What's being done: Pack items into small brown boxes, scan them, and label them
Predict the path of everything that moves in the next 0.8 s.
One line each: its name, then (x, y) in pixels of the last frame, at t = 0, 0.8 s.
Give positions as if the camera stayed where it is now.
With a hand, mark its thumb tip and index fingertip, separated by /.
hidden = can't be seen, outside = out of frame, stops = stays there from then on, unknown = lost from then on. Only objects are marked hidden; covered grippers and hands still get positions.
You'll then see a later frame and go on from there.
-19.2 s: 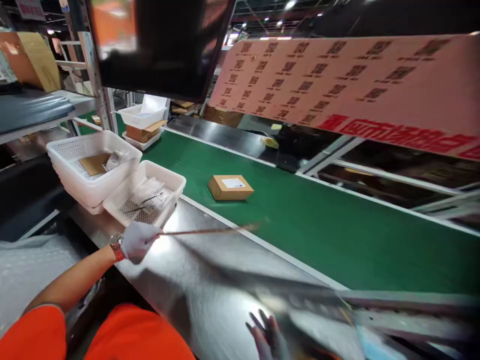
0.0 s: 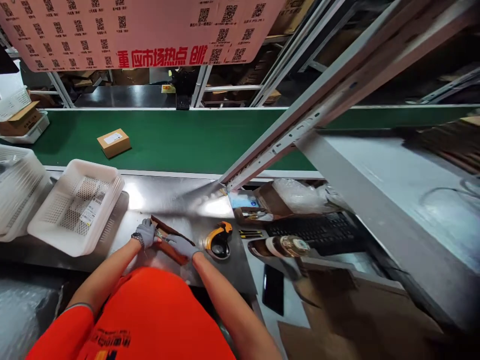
left hand: (158, 239)/(152, 230) (159, 235)/(149, 220)
right hand: (168, 241)/(161, 241) (170, 262)/(171, 243)

